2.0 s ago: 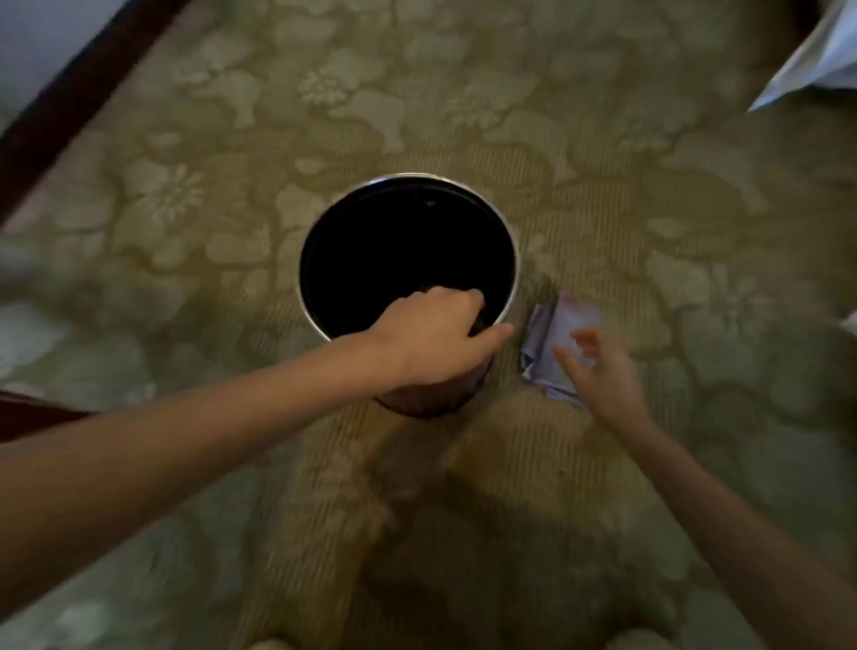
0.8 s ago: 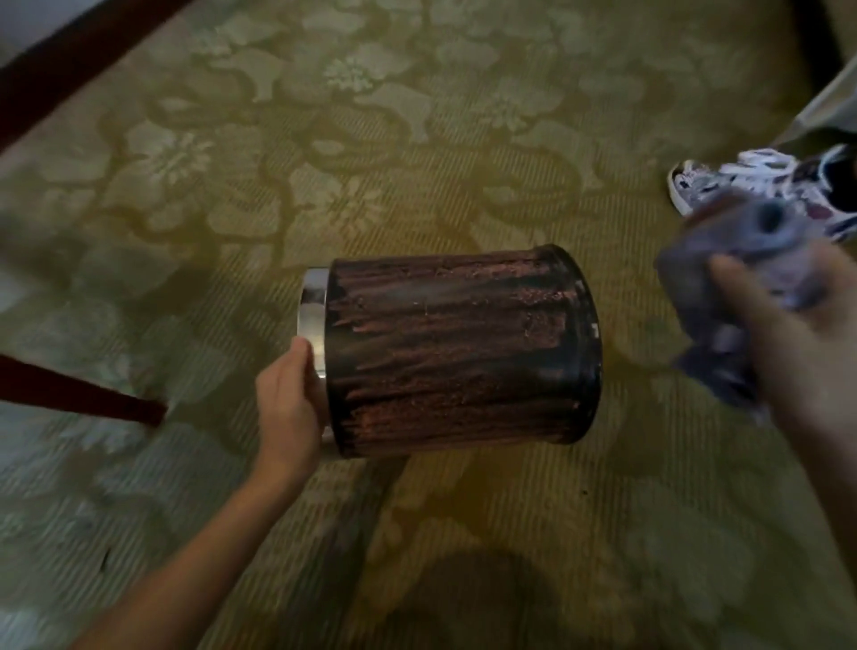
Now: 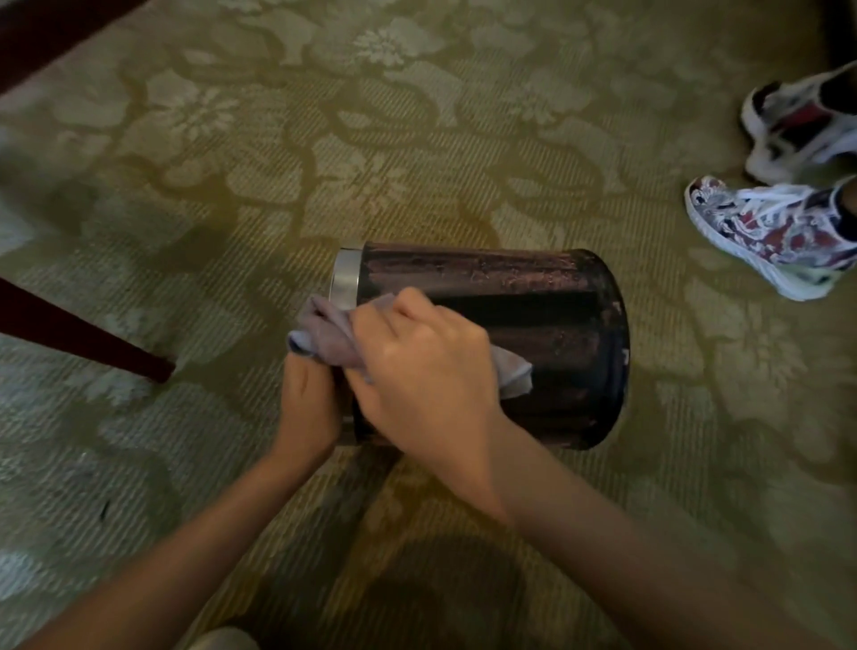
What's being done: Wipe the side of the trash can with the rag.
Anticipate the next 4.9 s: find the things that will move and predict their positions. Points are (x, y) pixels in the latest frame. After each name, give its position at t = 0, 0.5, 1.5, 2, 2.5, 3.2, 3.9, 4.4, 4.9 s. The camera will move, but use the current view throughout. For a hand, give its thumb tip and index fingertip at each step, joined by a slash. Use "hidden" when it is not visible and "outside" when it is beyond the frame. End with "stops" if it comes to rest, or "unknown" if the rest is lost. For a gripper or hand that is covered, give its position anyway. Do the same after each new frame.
black trash can with silver rim: (498, 335) (477, 350) (460, 355) (472, 357) (463, 359) (472, 431) (453, 484) (469, 473) (446, 515)
light purple rag: (341, 335) (617, 298) (486, 298) (580, 305) (590, 324) (613, 386) (601, 500) (322, 510) (621, 568)
left hand: (340, 350)/(361, 334) (325, 333)/(367, 377) (321, 352)/(360, 395) (324, 314)/(350, 344) (338, 303)/(364, 329) (319, 347)/(359, 362) (301, 438)/(333, 491) (312, 452)/(328, 489) (294, 455)/(332, 474)
right hand: (359, 357)/(374, 342) (580, 313)/(634, 315) (464, 326)/(489, 315) (563, 322)/(599, 319) (561, 323)/(593, 336) (581, 371)/(633, 394) (569, 491)/(602, 523) (312, 522)/(337, 540) (602, 529)/(623, 569)

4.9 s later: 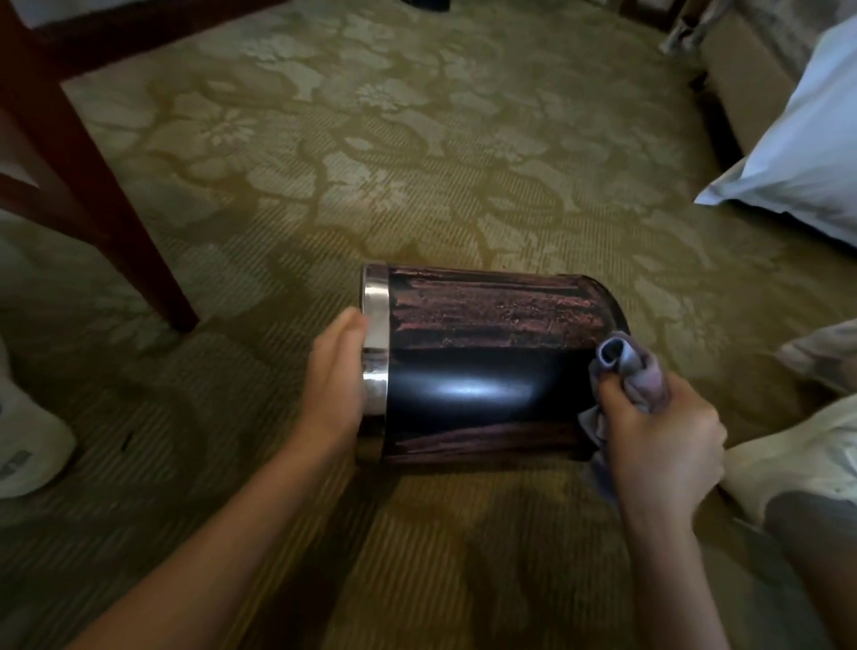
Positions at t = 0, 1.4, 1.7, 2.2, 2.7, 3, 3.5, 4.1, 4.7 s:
black trash can with silver rim: (489, 367) (486, 366) (448, 357) (473, 352) (474, 326) (476, 318) (447, 365) (480, 324) (482, 367)
light purple rag: (627, 382) (352, 341) (445, 299) (337, 377) (359, 377) (433, 377) (405, 300) (383, 321) (368, 359)
left hand: (365, 319)/(391, 344) (329, 326)/(350, 354) (336, 335)/(350, 338) (337, 338)/(365, 318) (346, 325)/(369, 306) (351, 321)/(376, 306) (352, 313)/(378, 299) (349, 321)/(372, 311) (342, 330)/(375, 344)
right hand: (608, 364)/(627, 395) (341, 353)/(364, 352) (413, 285)/(449, 289) (346, 398)/(342, 367) (366, 379)/(360, 369) (382, 346)/(374, 328) (417, 318)/(421, 300) (418, 350)/(405, 321) (371, 391)/(375, 339)

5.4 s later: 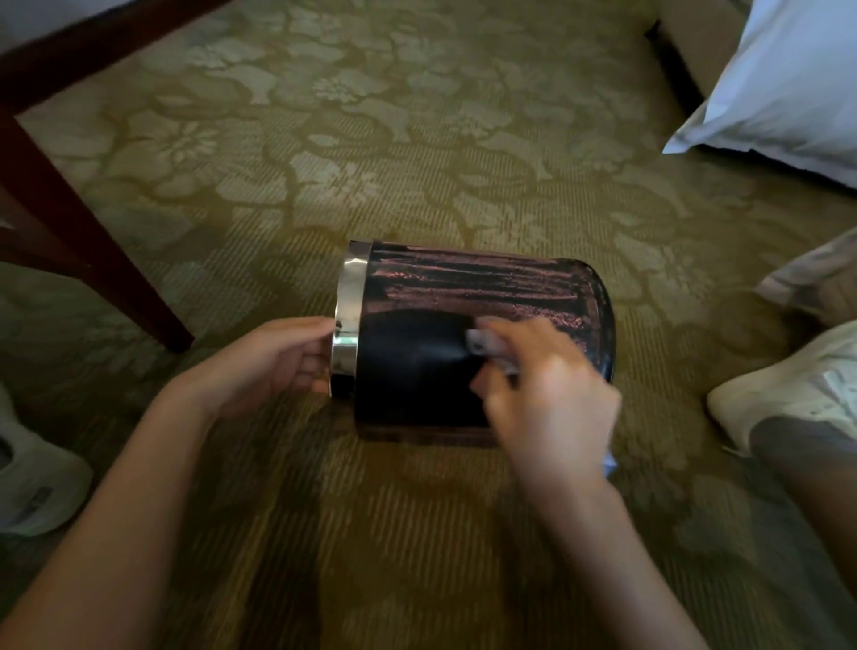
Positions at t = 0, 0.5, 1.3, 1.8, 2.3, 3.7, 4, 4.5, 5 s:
black trash can with silver rim: (462, 346) (493, 344) (494, 350) (472, 361) (467, 355) (470, 366) (473, 380) (494, 380) (500, 371)
light purple rag: (490, 346) (371, 329) (390, 346) (526, 358) (457, 356) (464, 372) (564, 381) (367, 366) (408, 383)
left hand: (340, 324)/(370, 332) (344, 333)/(370, 344) (331, 358)/(358, 380) (329, 365)/(359, 383) (332, 367)/(359, 382) (341, 332)/(375, 345) (346, 341)/(376, 348) stops
right hand: (494, 368)/(490, 324) (386, 348)/(372, 323) (398, 370)/(388, 342) (510, 378)/(520, 337) (465, 384)/(462, 342) (466, 387)/(469, 348) (562, 400)/(569, 361) (373, 381)/(364, 357) (415, 401)/(406, 367)

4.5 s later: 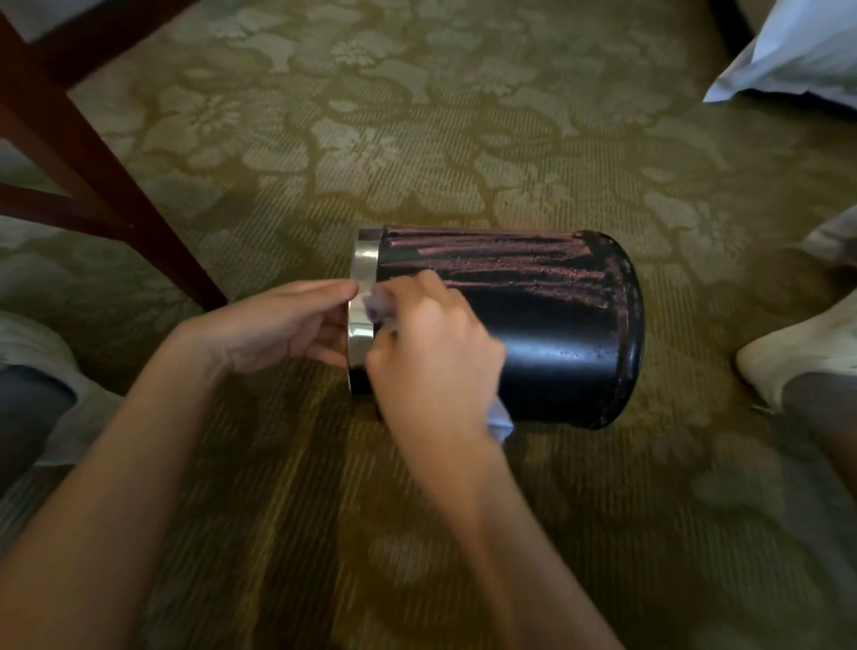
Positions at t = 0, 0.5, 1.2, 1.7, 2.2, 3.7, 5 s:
black trash can with silver rim: (506, 326) (511, 316) (488, 321) (476, 332) (472, 325) (492, 336) (497, 344)
light purple rag: (382, 307) (421, 325) (443, 296) (577, 295) (500, 291) (611, 272) (440, 307)
left hand: (358, 291)/(390, 303) (362, 291)/(394, 302) (362, 286)/(396, 303) (350, 283)/(387, 315) (352, 299)/(375, 325) (347, 312)/(360, 343) (348, 338)/(366, 368)
right hand: (387, 320)/(378, 300) (427, 342)/(419, 310) (445, 305)/(445, 276) (566, 285)/(575, 259) (492, 302)/(496, 267) (613, 253)/(614, 230) (436, 316)/(444, 296)

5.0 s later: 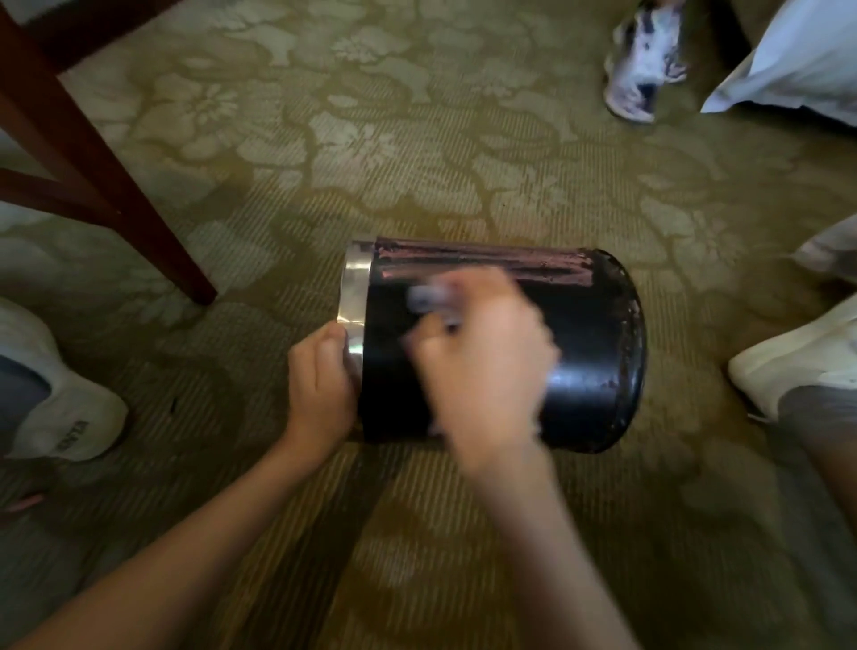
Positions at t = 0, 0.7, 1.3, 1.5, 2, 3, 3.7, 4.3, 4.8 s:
black trash can with silver rim: (490, 343) (491, 356) (480, 373) (479, 375) (478, 386) (481, 400) (488, 404) (502, 399) (484, 400)
light purple rag: (433, 303) (456, 307) (609, 336) (605, 345) (567, 329) (601, 351) (627, 358) (423, 340) (631, 392)
left hand: (338, 333)/(356, 364) (342, 354)/(355, 395) (323, 337)/(353, 380) (326, 306)/(370, 340) (338, 340)/(360, 366) (324, 348)/(374, 406) (325, 356)/(366, 417) (324, 348)/(354, 400) (337, 302)/(374, 327)
right hand: (429, 312)/(437, 291) (437, 315)/(442, 293) (613, 324)/(622, 298) (593, 326)/(602, 302) (558, 328)/(565, 304) (590, 339)/(602, 317) (633, 345)/(640, 323) (435, 340)/(442, 313) (626, 371)/(633, 348)

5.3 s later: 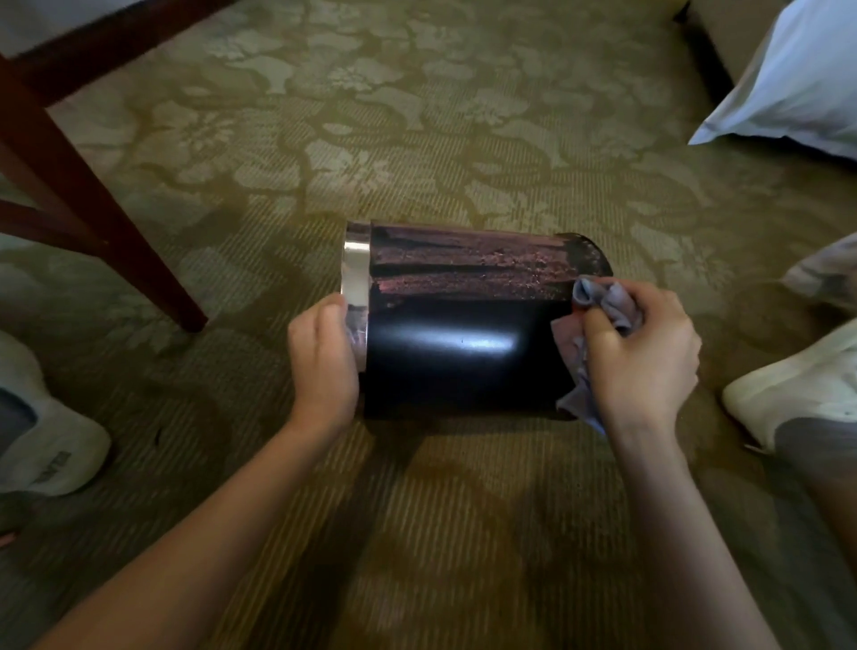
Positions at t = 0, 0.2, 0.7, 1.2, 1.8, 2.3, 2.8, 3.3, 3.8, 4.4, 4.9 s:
black trash can with silver rim: (475, 324) (453, 327) (465, 338) (470, 338) (477, 339) (476, 340) (473, 334) (484, 341) (455, 352) (459, 354) (457, 361)
light purple rag: (589, 322) (493, 310) (585, 329) (344, 321) (363, 324) (335, 343) (379, 360) (345, 295) (499, 325) (501, 339) (501, 347)
left hand: (334, 304)/(357, 335) (321, 326)/(343, 357) (323, 337)/(343, 369) (337, 330)/(355, 335) (319, 328)/(358, 338) (320, 329)/(359, 347) (321, 331)/(353, 361) (317, 344)/(348, 384) (317, 341)/(347, 383) (292, 335)/(314, 357) (323, 305)/(335, 336)
right hand: (595, 306)/(600, 282) (460, 314)/(473, 284) (577, 329)/(590, 306) (344, 330)/(355, 305) (368, 354)/(367, 312) (352, 352)/(353, 336) (392, 386)/(384, 352) (360, 299)/(348, 286) (500, 329)/(494, 305) (501, 346)/(494, 317) (500, 355)/(493, 318)

